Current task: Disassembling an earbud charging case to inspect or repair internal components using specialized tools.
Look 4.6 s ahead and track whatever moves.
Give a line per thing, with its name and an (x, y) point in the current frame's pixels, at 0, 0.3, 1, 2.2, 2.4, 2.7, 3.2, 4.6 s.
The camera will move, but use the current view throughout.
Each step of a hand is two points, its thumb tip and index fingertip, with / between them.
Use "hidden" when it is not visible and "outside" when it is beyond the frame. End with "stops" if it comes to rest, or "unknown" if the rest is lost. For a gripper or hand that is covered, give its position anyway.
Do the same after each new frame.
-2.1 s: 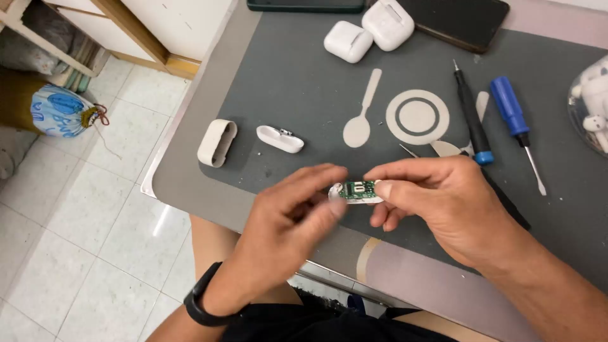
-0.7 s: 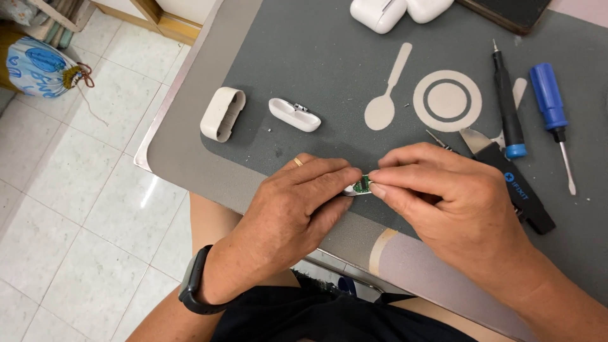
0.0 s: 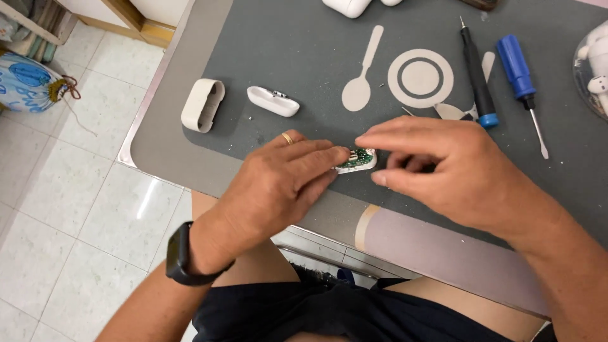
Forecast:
white inner case assembly with green circuit board: (352, 160) (349, 156) (347, 163) (339, 153) (337, 155) (338, 153) (332, 153) (337, 154)
black precision screwdriver with silver rings: (409, 112) (409, 112) (409, 112) (409, 112) (409, 112) (447, 145) (492, 103) (454, 74)
left hand: (335, 169)/(347, 152) (331, 161)/(345, 138) (339, 168)/(343, 146) (332, 163)/(338, 134) (339, 169)/(334, 131) (337, 165)/(332, 132) (338, 166)/(340, 140) (340, 168)/(327, 138)
right hand: (374, 180)/(356, 146) (359, 171)/(357, 137) (351, 153)/(358, 145) (515, 89)/(523, 89) (497, 142)/(501, 132) (465, 172)/(484, 184) (514, 105)/(514, 102) (456, 71)/(492, 29)

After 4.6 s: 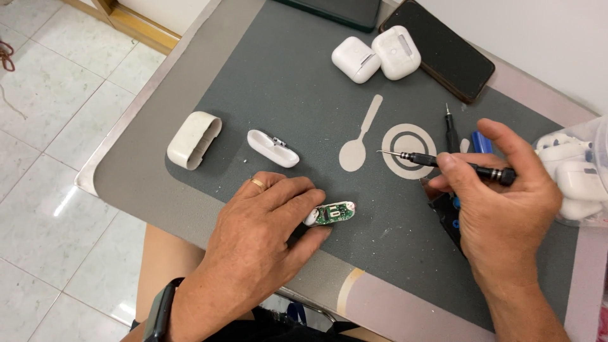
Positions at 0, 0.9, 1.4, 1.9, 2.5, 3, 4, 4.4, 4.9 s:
white inner case assembly with green circuit board: (331, 213) (330, 213) (329, 214) (329, 214) (328, 214) (313, 218) (308, 224) (306, 226) (306, 229)
black precision screwdriver with silver rings: (450, 165) (412, 228) (406, 227) (404, 229) (400, 236) (333, 226) (338, 228) stops
left hand: (331, 227)/(322, 196) (327, 226)/(323, 201) (327, 226)/(324, 202) (326, 227)/(323, 203) (322, 224)/(322, 204) (325, 224)/(322, 206) (322, 230)/(332, 212) (316, 238)/(338, 218) (313, 239)/(341, 221)
right hand: (443, 153)/(476, 125) (409, 223)/(441, 170) (401, 221)/(431, 171) (393, 225)/(428, 174) (385, 237)/(398, 176) (325, 221)/(308, 208) (319, 223)/(309, 220) (319, 234)/(293, 196) (321, 211)/(327, 212)

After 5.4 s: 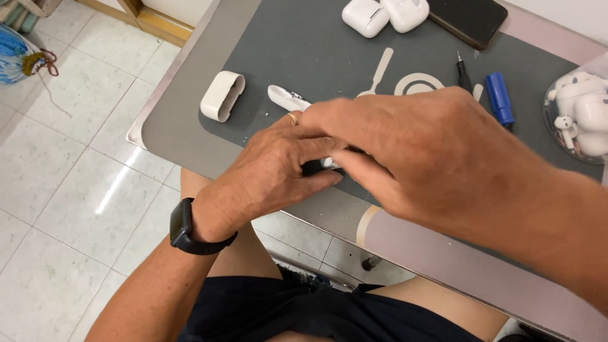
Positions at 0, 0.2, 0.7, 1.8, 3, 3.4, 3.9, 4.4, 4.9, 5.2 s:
white inner case assembly with green circuit board: (331, 162) (336, 162) (335, 163) (348, 160) (365, 162) (368, 169) (364, 172) (367, 176) (366, 177) (364, 167)
black precision screwdriver with silver rings: (358, 147) (359, 147) (367, 137) (392, 130) (403, 114) stops
left hand: (331, 176)/(356, 146) (337, 179)/(357, 143) (337, 176)/(348, 156) (338, 170)/(355, 144) (353, 178)/(359, 140) (355, 174)/(363, 144) (353, 170)/(361, 145) (357, 174)/(366, 152) (358, 180)/(363, 163) (352, 181)/(359, 147)
right hand: (349, 139)/(311, 120) (357, 152)/(304, 113) (345, 138)/(332, 102) (364, 137)/(396, 138) (372, 156)/(384, 150) (373, 166)/(387, 156) (365, 172)/(382, 159) (385, 162)/(381, 170) (367, 177)/(378, 166) (374, 169)/(380, 149)

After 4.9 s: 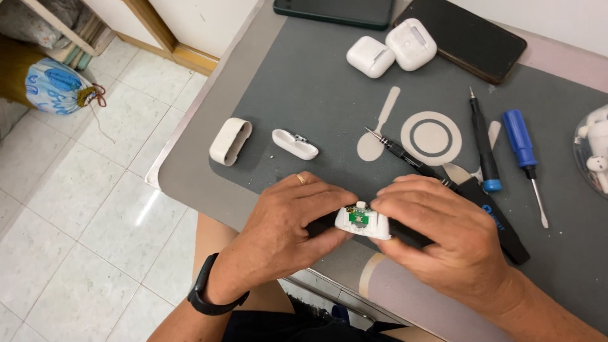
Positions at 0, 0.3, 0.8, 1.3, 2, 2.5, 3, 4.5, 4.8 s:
white inner case assembly with green circuit board: (362, 220) (361, 210) (360, 209) (358, 214) (363, 211) (365, 205) (363, 203) (408, 177) (416, 171)
white hollow outer case shell: (231, 142) (231, 142) (231, 142) (231, 142) (231, 142) (231, 142) (233, 140) hidden (261, 179)
white case lid with metal hinge: (295, 144) (295, 144) (295, 144) (295, 144) (295, 144) (295, 144) (295, 144) (324, 146) (368, 170)
left hand: (354, 223)/(359, 206) (348, 225)/(354, 191) (351, 220)/(356, 193) (350, 219)/(357, 198) (351, 234)/(357, 182) (351, 207)/(361, 186) (232, 138)/(239, 131) (302, 140)/(302, 156) (373, 199)/(369, 156)
right hand: (364, 220)/(374, 211) (374, 210)/(378, 191) (372, 210)/(377, 192) (363, 213)/(370, 198) (380, 202)/(377, 193) (373, 208)/(374, 195) (376, 207)/(378, 196) (414, 196)/(416, 166) (417, 191)/(418, 158)

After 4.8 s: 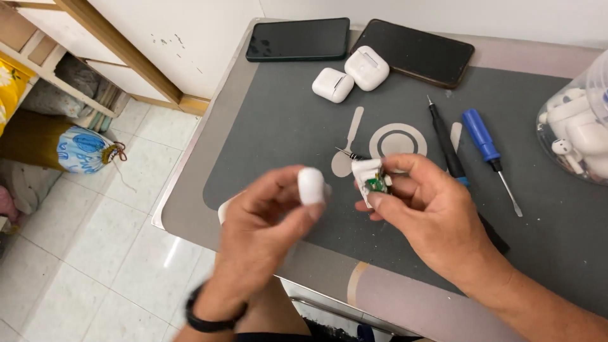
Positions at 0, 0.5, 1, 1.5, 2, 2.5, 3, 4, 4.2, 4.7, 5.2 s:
white inner case assembly with green circuit board: (371, 181) (364, 185) (361, 186) (365, 187) (374, 182) (361, 200) (362, 190) (365, 195) (364, 193) (350, 206) (346, 215)
white case lid with metal hinge: (312, 188) (341, 201) (338, 195) (342, 194) (338, 192) (334, 195) (337, 200) (336, 202) (340, 200) (333, 205) (329, 214)
left hand: (321, 213)/(314, 176) (344, 214)/(342, 181) (347, 207)/(342, 178) (355, 205)/(346, 194) (344, 204)/(343, 188) (346, 213)/(346, 195) (346, 207)/(341, 205) (340, 210)/(342, 187) (339, 211)/(338, 172) (343, 227)/(329, 179) (340, 235)/(333, 185)
right hand: (374, 199)/(373, 169) (366, 205)/(360, 169) (368, 209)/(367, 174) (366, 215)/(370, 173) (385, 205)/(384, 163) (359, 219)/(367, 181) (369, 214)/(373, 175) (379, 210)/(376, 175) (379, 202)/(371, 173) (371, 215)/(363, 185) (367, 222)/(355, 197)

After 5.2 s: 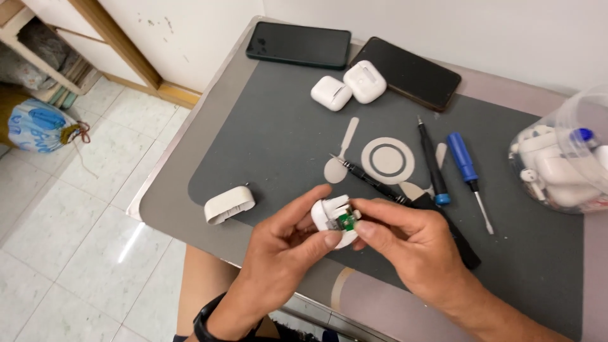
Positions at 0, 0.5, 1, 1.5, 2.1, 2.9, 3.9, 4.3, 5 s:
white inner case assembly with green circuit board: (339, 219) (342, 216) (339, 221) (337, 213) (361, 204) (345, 211) (342, 208) (339, 219) (337, 224)
white hollow outer case shell: (229, 204) (229, 204) (229, 204) (229, 204) (229, 204) (235, 202) (266, 207) (337, 201) (341, 205)
white case lid with metal hinge: (321, 218) (321, 213) (321, 216) (317, 219) (350, 217) (335, 224) (333, 220) (328, 227) (331, 230)
left hand: (333, 238)/(329, 189) (325, 231)/(328, 183) (328, 237)/(331, 192) (331, 235)/(328, 202) (334, 234)/(328, 192) (236, 212)/(232, 199) (269, 217)/(281, 199) (332, 221)/(347, 182) (332, 218)/(344, 185)
right hand: (360, 228)/(349, 202) (358, 226)/(354, 198) (357, 234)/(353, 209) (353, 235)/(362, 189) (368, 217)/(362, 198) (355, 226)/(346, 207) (352, 223)/(349, 201) (351, 230)/(341, 208) (352, 223)/(336, 207)

